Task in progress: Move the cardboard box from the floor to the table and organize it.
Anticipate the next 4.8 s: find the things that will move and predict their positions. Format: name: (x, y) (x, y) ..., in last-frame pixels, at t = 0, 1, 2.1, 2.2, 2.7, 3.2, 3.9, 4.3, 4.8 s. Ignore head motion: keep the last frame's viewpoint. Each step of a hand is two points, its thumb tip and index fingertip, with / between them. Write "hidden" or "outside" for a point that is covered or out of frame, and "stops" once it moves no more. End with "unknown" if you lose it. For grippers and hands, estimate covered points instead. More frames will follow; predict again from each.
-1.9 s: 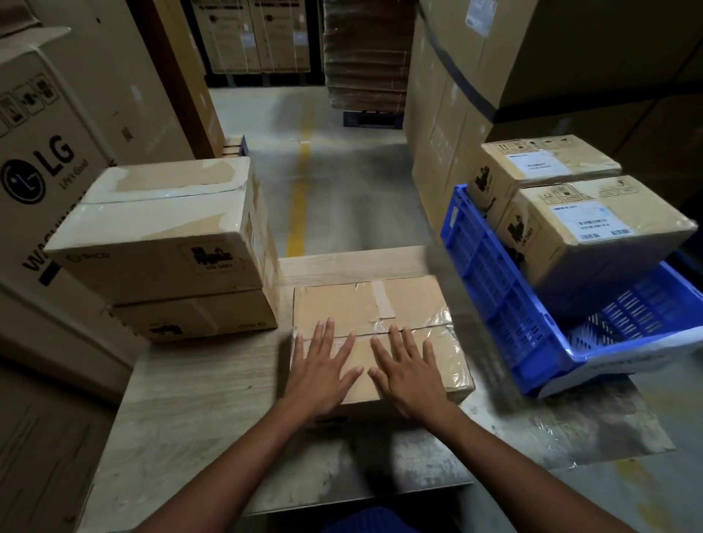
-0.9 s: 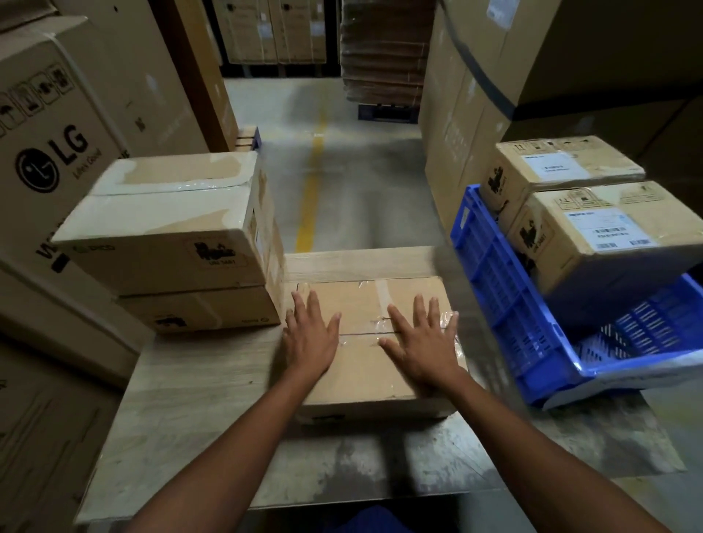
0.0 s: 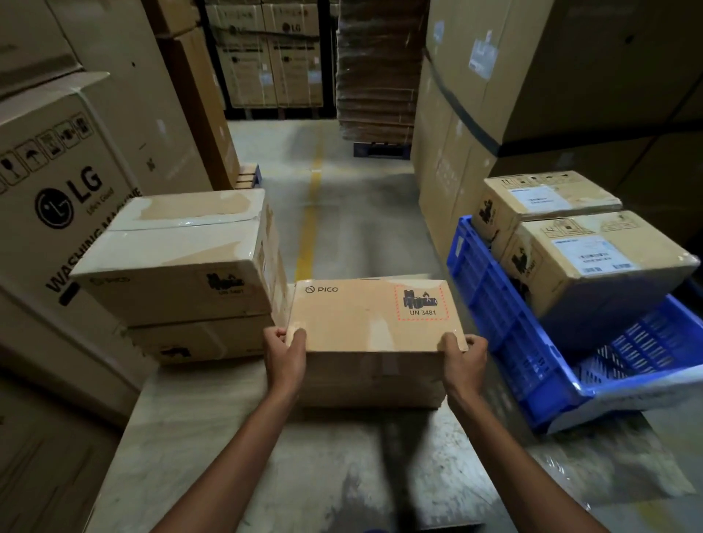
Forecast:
brown PICO cardboard box with a white tape strip: (376, 339) (371, 339) (372, 341) (372, 342) (372, 349) stops
left hand: (300, 329)/(288, 334) (338, 336)/(338, 334) (331, 324)/(321, 295) (333, 322)/(314, 289) (306, 315)/(311, 317) (309, 350)/(298, 354) (348, 398)/(344, 379) (350, 376)/(344, 344) (356, 369)/(335, 328)
right hand: (444, 335)/(457, 339) (354, 343)/(361, 337) (396, 329)/(408, 299) (397, 324)/(414, 296) (419, 327)/(451, 301) (431, 347)/(459, 350) (365, 396)/(369, 376) (355, 378)/(360, 353) (376, 370)/(390, 344)

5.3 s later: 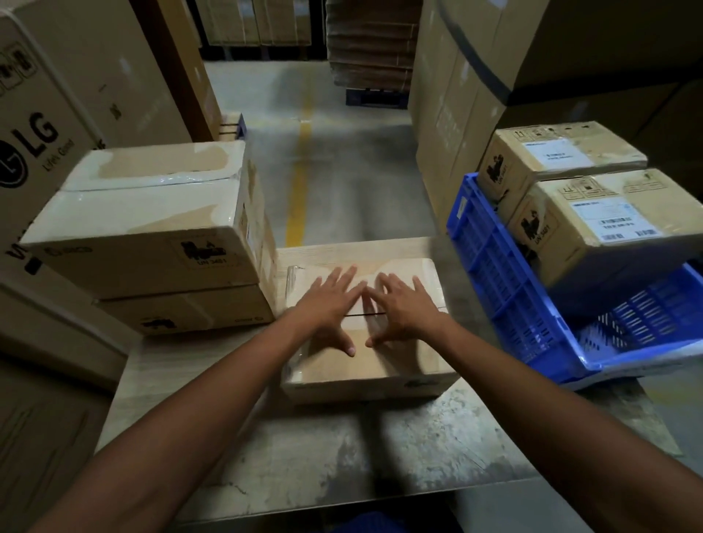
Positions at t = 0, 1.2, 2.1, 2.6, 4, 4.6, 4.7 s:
brown PICO cardboard box with a white tape strip: (367, 326) (377, 313) (368, 329) (364, 327) (324, 357) (362, 314) (370, 316)
left hand: (354, 352)/(361, 276) (294, 263)/(285, 269) (327, 335)/(326, 333) (325, 299)/(308, 274) (289, 215)/(298, 227) (322, 306)/(316, 259) (328, 299)/(320, 262)
right hand: (366, 341)/(366, 282) (456, 266)/(467, 276) (385, 339)/(395, 331) (400, 312)/(409, 297) (380, 280)/(373, 260) (407, 311)/(402, 284) (417, 308)/(410, 289)

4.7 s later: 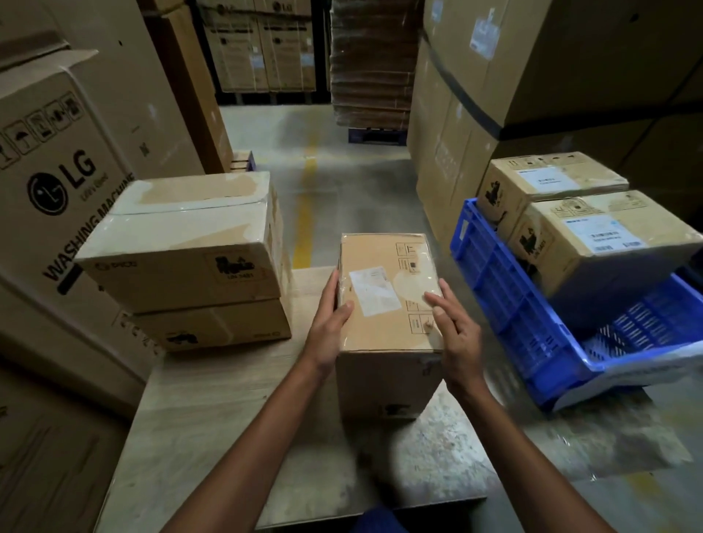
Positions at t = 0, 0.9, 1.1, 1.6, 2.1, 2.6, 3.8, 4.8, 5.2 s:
brown PICO cardboard box with a white tape strip: (389, 319) (387, 316) (387, 316) (384, 315) (383, 312) (391, 346) (384, 343) (376, 325) (376, 325)
left hand: (350, 304)/(342, 273) (389, 298)/(376, 274) (391, 285)/(377, 279) (384, 270)/(376, 255) (326, 261)/(361, 272) (334, 330)/(365, 331) (327, 270)/(359, 281) (361, 332)/(355, 317) (378, 333)/(375, 325)
right hand: (432, 309)/(423, 295) (396, 309)/(399, 294) (393, 297)/(404, 296) (385, 279)/(397, 251) (441, 276)/(408, 281) (453, 321)/(420, 339) (434, 273)/(406, 293) (417, 320)/(408, 312) (387, 332)/(391, 325)

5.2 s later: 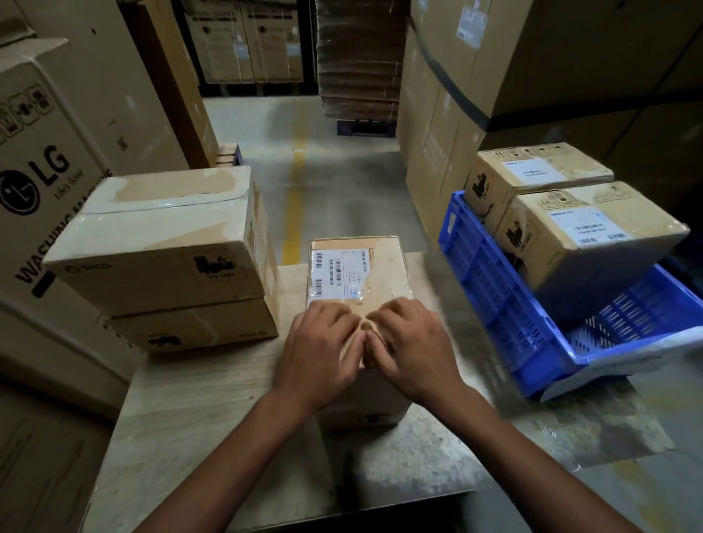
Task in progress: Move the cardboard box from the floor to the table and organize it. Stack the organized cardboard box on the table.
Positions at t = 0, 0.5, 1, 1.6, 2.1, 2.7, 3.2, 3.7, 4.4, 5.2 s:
brown PICO cardboard box with a white tape strip: (359, 324) (359, 324) (384, 319) (433, 330) (338, 378) (195, 391) (186, 387) (169, 387) stops
left hand: (361, 333)/(358, 325) (346, 278)/(346, 270) (333, 261)/(336, 255) (400, 322)/(383, 299) (319, 376)/(301, 343) (148, 390)/(153, 353) (165, 381)/(161, 342) (437, 398)/(433, 340) outside outside
right hand: (370, 332)/(374, 324) (353, 291)/(363, 275) (384, 291)/(392, 278) (485, 323)/(496, 302) (390, 372)/(412, 336) (215, 394)/(239, 356) (208, 391)/(241, 345) (459, 429)/(497, 376) outside outside

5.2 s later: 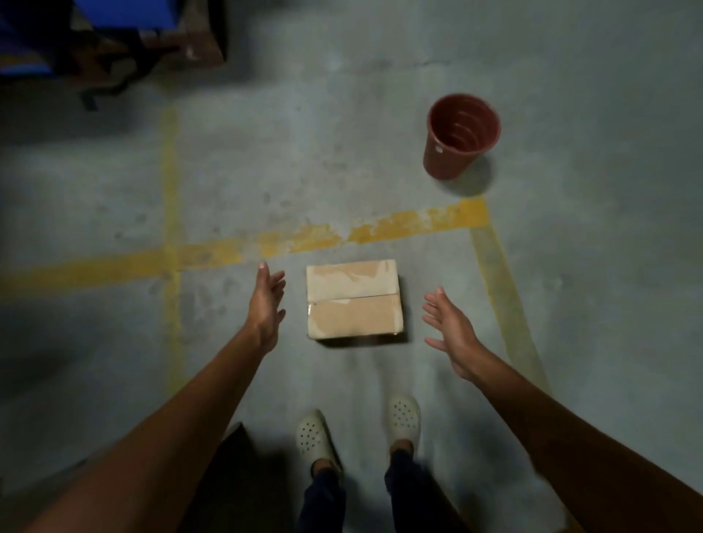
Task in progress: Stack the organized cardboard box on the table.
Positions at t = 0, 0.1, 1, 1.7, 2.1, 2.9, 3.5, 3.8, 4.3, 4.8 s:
brown PICO cardboard box with pale torn patches: (354, 299) (354, 299) (355, 312) (347, 373) outside hidden hidden hidden hidden hidden
left hand: (262, 263)/(284, 272) (280, 270)/(293, 278) (307, 310)/(308, 298) (159, 407)/(164, 386) unknown
right hand: (437, 290)/(427, 295) (429, 293)/(423, 299) (402, 302)/(401, 301) (451, 258)/(455, 238) unknown

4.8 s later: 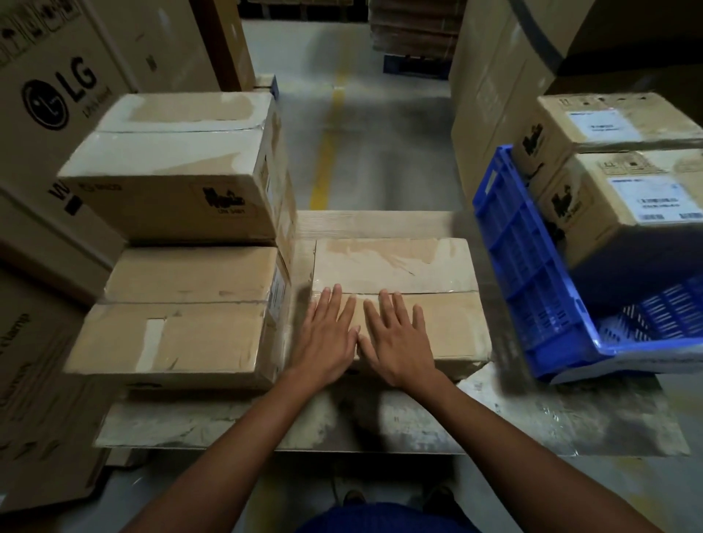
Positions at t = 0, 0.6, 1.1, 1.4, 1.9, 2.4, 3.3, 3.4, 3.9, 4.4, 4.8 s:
brown PICO cardboard box with pale torn patches: (395, 306) (395, 306) (395, 306) (395, 306) (395, 306) (395, 306) (395, 306) (395, 306) (393, 305) (394, 260) (395, 267)
left hand: (357, 324)/(352, 290) (368, 289)/(361, 254) (404, 282)/(405, 251) (419, 283)/(420, 259) (419, 309)/(423, 291) (420, 339)/(429, 309) (372, 322)/(356, 285) (374, 319)/(357, 284) (347, 269)/(317, 245) (329, 206)/(309, 203) (328, 264)/(305, 253)
right hand: (360, 331)/(369, 299) (360, 310)/(368, 273) (398, 289)/(415, 253) (417, 291)/(424, 263) (421, 316)/(430, 296) (423, 342)/(433, 307) (376, 328)/(383, 295) (375, 325)/(384, 295) (418, 278)/(450, 263) (461, 221)/(499, 227) (458, 271)/(488, 278)

